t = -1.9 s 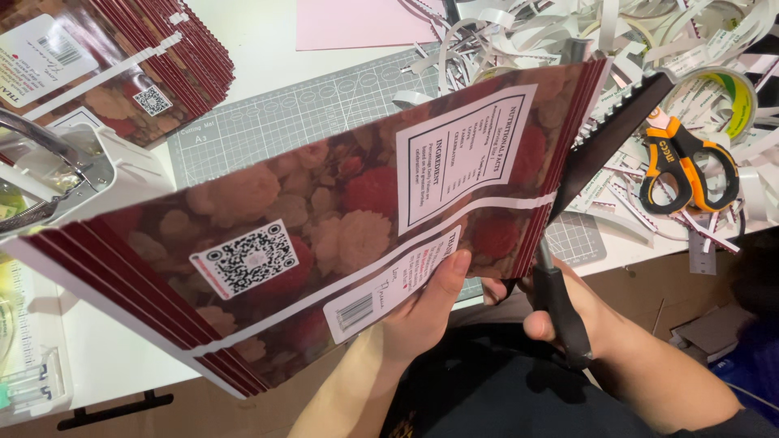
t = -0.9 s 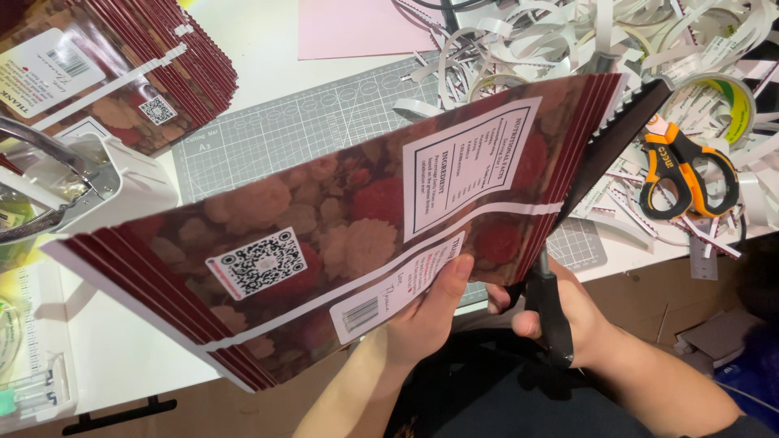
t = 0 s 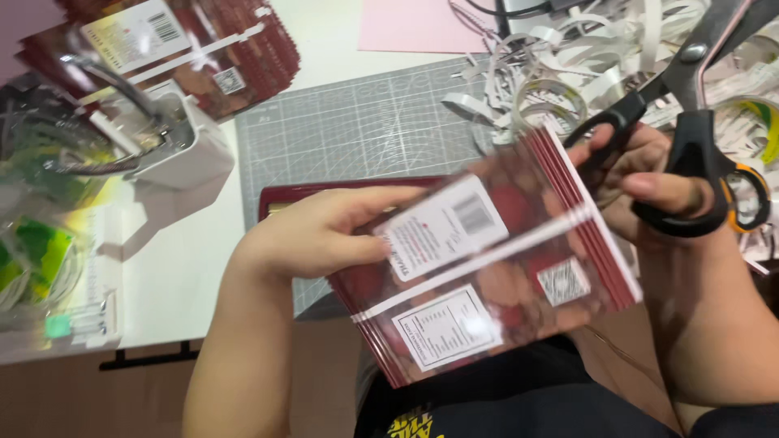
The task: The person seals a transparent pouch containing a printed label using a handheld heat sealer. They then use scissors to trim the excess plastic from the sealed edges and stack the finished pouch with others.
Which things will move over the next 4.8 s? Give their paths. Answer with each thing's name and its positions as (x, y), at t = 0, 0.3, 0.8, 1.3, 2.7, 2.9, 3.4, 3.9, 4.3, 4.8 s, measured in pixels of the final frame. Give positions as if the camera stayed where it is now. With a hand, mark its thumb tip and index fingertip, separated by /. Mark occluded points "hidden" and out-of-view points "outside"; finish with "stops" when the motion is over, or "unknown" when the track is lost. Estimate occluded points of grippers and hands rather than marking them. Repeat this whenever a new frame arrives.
maroon floral printed pouch: (475, 258) (449, 255) (410, 195) (288, 177) (303, 191) (304, 187) (383, 158) (369, 180) (366, 210) (364, 211)
black pinking shears: (682, 97) (599, 128) (606, 131) (506, 282) (513, 275) (513, 269) (522, 243) (524, 261) (557, 250) (554, 252)
left hand: (395, 243)/(432, 186) (389, 233)/(433, 177) (484, 267)/(473, 205) (423, 207)/(402, 169) (435, 206)/(434, 162) (436, 201)/(447, 162) (445, 192)/(462, 163) (458, 200)/(468, 161) (477, 228)/(476, 186) (474, 215)/(475, 189)
right hand: (624, 195)/(585, 157) (557, 225)/(547, 195) (532, 210)/(528, 167) (534, 385)/(466, 314) (517, 355)/(483, 315) (513, 352)/(493, 314) (509, 315)/(510, 301) (545, 349)/(479, 304) (555, 330)/(491, 271) (548, 334)/(504, 295)

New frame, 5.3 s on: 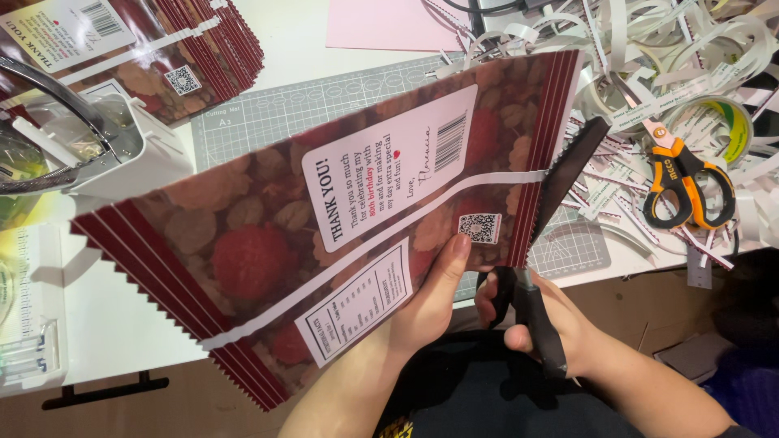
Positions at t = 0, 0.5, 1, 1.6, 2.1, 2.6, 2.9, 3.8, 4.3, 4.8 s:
maroon floral printed pouch: (347, 225) (368, 222) (398, 247) (391, 258) (400, 260) (411, 256) (417, 232) (309, 167) (249, 89) outside
black pinking shears: (533, 255) (529, 251) (576, 228) (578, 236) (576, 241) (573, 243) (577, 222) (610, 169) stops
dark red handheld sealer: (300, 209) (300, 209) (300, 209) (300, 209) (300, 209) (300, 209) (300, 209) (300, 209) (300, 209) (281, 243)
left hand: (463, 239)/(465, 192) (468, 238)/(469, 192) (485, 253)/(522, 253) (494, 262)/(533, 258) (493, 259)/(530, 253) (498, 255)/(526, 259) (488, 250)/(490, 197) (379, 210)/(371, 188) (320, 141)/(332, 121) (366, 290)/(352, 173)
right hand: (516, 339)/(491, 308) (502, 324)/(490, 307) (559, 341)/(483, 246) (561, 342)/(488, 272) (555, 334)/(482, 265) (546, 332)/(507, 310) (536, 302)/(526, 306) (557, 194)/(583, 141) (370, 158)/(343, 107) outside

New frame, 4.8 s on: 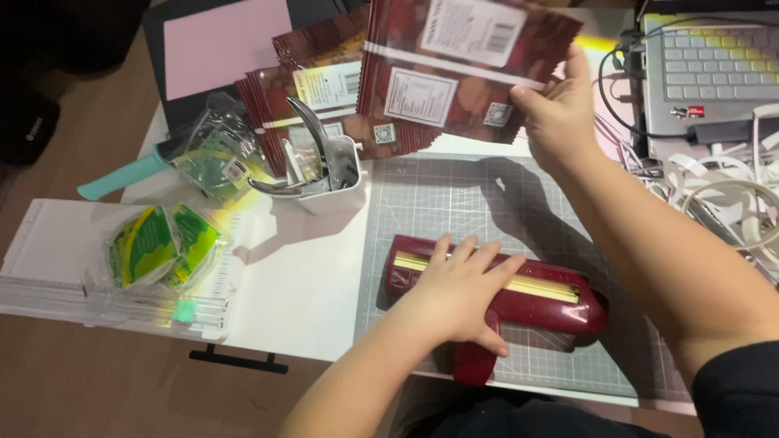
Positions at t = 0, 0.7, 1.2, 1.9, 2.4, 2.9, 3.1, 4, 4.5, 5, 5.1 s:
maroon floral printed pouch: (463, 67) (343, 105) (346, 106) (452, 119) (562, 312) hidden hidden hidden hidden hidden hidden
stack of maroon printed pouches: (323, 95) (323, 95) (344, 96) (453, 96) (561, 259) (544, 299) (549, 305) (552, 299) (554, 303) (546, 296) (546, 299)
dark red handheld sealer: (493, 292) (413, 267) (332, 272) (324, 274) (315, 271) stops
left hand: (516, 348)/(519, 242) (444, 309)/(441, 234) (363, 296)/(345, 227) (383, 286)/(347, 215) (480, 357)/(403, 212) (514, 391)/(447, 267) (536, 389)/(447, 279) (545, 373)/(452, 271) (531, 390)/(447, 258) (527, 383)/(450, 252) (527, 378)/(454, 251)
right hand: (511, 93)/(540, 48) (394, 106)/(429, 34) (396, 96)/(426, 32) (508, 123)/(538, 64) (630, 298)/(649, 249) (676, 382)/(668, 278) (662, 367)/(687, 271) (667, 352)/(707, 262) (716, 378)/outside (586, 386)/(612, 267) (590, 379)/(615, 266)

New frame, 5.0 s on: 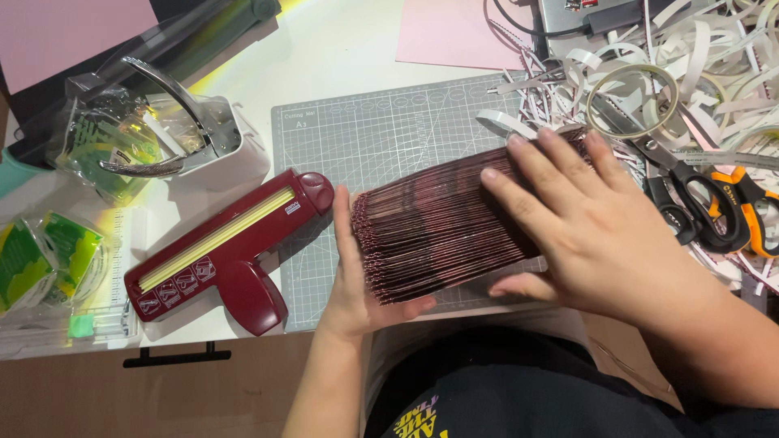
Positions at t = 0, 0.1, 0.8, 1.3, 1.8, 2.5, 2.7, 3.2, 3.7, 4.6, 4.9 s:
stack of maroon printed pouches: (469, 221) (469, 224) (483, 210) (481, 212) (481, 217) (482, 220) (482, 221) (483, 222) (486, 223) (485, 217) (485, 216)
left hand: (429, 306)/(336, 193) (430, 301)/(340, 190) (431, 278)/(346, 199) (430, 281)/(351, 201) (435, 286)/(354, 203) (432, 286)/(353, 205) (431, 288)/(353, 204) (436, 283)/(355, 205) (430, 275)/(356, 205) (433, 280)/(352, 207) (437, 278)/(353, 207)
right hand: (493, 296)/(494, 171) (497, 288)/(498, 170) (525, 261)/(513, 253) (527, 266)/(515, 262) (534, 290)/(517, 284) (507, 275)/(499, 263) (505, 270)/(494, 259) (507, 282)/(501, 274) (514, 294)/(501, 282) (495, 266)/(486, 257) (492, 270)/(485, 260)

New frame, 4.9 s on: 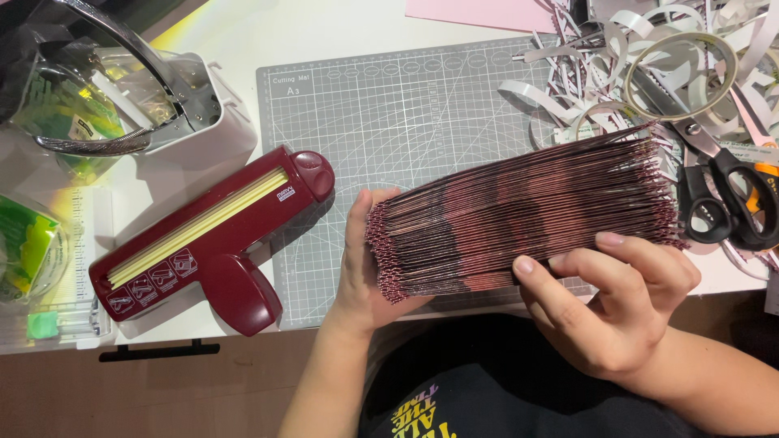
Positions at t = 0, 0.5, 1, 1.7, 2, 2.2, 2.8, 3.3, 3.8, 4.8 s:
right hand: (527, 280)/(518, 267) (528, 288)/(525, 277) (529, 289)/(525, 283) (522, 282)/(515, 271) (519, 278)/(513, 268) (518, 289)/(513, 269) (518, 289)/(518, 280) (516, 293)/(516, 283) (509, 294)/(502, 274) (517, 283)/(525, 254)

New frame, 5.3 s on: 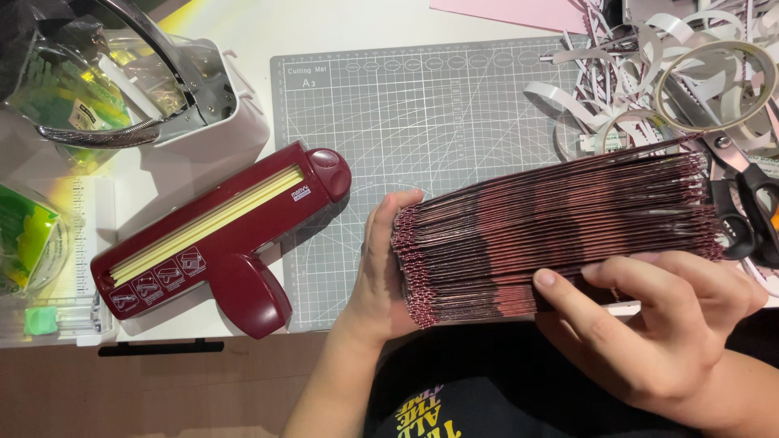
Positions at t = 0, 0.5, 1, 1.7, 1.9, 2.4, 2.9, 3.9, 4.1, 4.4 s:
right hand: (547, 292)/(547, 274) (532, 306)/(547, 270) (530, 302)/(536, 269) (522, 306)/(544, 279) (526, 313)/(538, 265) (523, 303)/(529, 273) (519, 308)/(528, 282) (513, 298)/(521, 263) (511, 299)/(520, 270) (504, 288)/(519, 275)

